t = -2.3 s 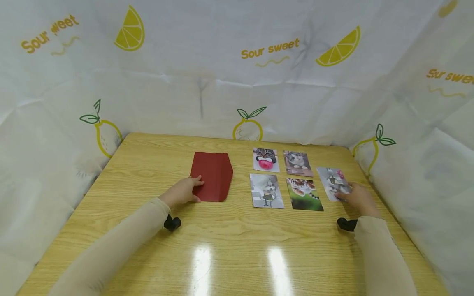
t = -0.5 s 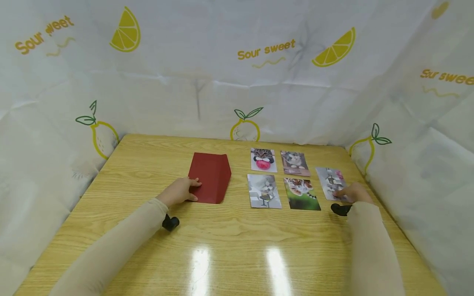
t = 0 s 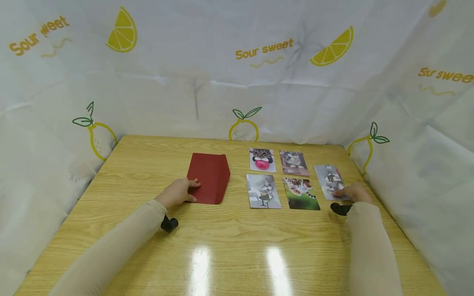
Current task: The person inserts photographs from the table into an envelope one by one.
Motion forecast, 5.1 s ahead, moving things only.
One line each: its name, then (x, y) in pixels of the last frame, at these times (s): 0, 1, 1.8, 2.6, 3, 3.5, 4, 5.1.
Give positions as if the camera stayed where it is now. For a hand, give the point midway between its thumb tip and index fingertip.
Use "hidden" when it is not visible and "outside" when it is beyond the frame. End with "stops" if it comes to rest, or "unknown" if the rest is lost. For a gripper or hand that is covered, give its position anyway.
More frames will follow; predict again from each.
grey cartoon photo with pink flowers: (330, 181) (330, 182) (333, 179) (314, 154) (282, 152) (249, 164) (236, 174) (226, 176)
right hand: (349, 194) (353, 195) (355, 188) (335, 165) (303, 164) (269, 175) (254, 182) (241, 181)

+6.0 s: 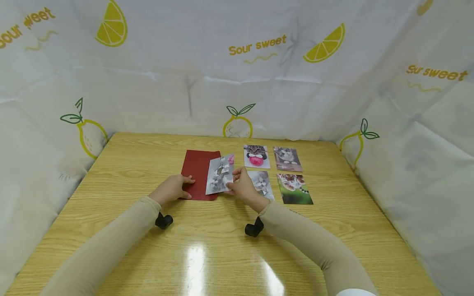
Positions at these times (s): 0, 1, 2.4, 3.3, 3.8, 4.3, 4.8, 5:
right hand: (234, 180) (235, 179) (234, 179) (225, 176) (225, 175) (224, 178) (219, 178) (219, 178)

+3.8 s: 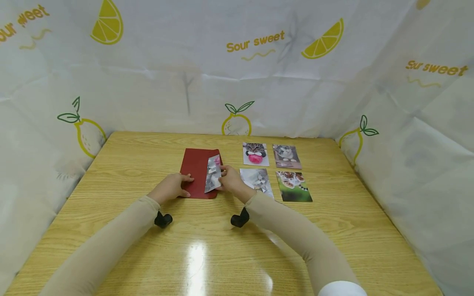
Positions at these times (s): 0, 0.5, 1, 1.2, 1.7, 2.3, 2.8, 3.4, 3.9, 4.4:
right hand: (223, 173) (223, 177) (218, 176) (218, 177) (217, 179) (213, 181) (213, 181) (219, 167) (274, 146) (311, 160)

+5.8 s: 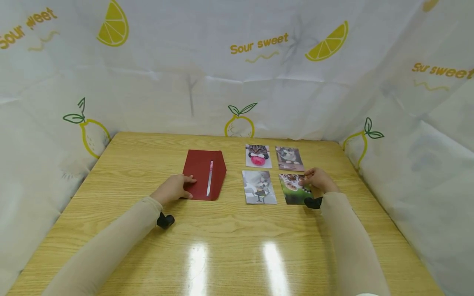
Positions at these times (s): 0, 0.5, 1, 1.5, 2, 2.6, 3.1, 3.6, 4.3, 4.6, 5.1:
tiger cub photo with green background: (296, 188) (296, 189) (296, 189) (299, 188) (304, 181) (284, 164) (251, 162) (229, 167) (226, 174) stops
right hand: (309, 180) (309, 180) (309, 180) (312, 177) (321, 169) (304, 154) (271, 152) (250, 156) (245, 162) stops

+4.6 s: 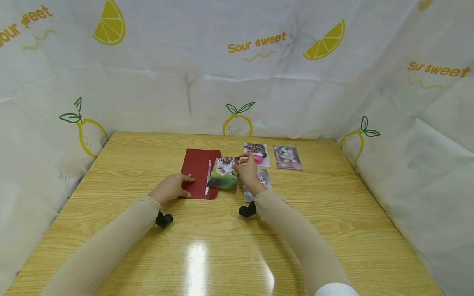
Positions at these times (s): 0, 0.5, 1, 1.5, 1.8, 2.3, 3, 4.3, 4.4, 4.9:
right hand: (242, 160) (240, 160) (237, 161) (239, 160) (238, 161) (238, 162) (236, 163) (230, 168) stops

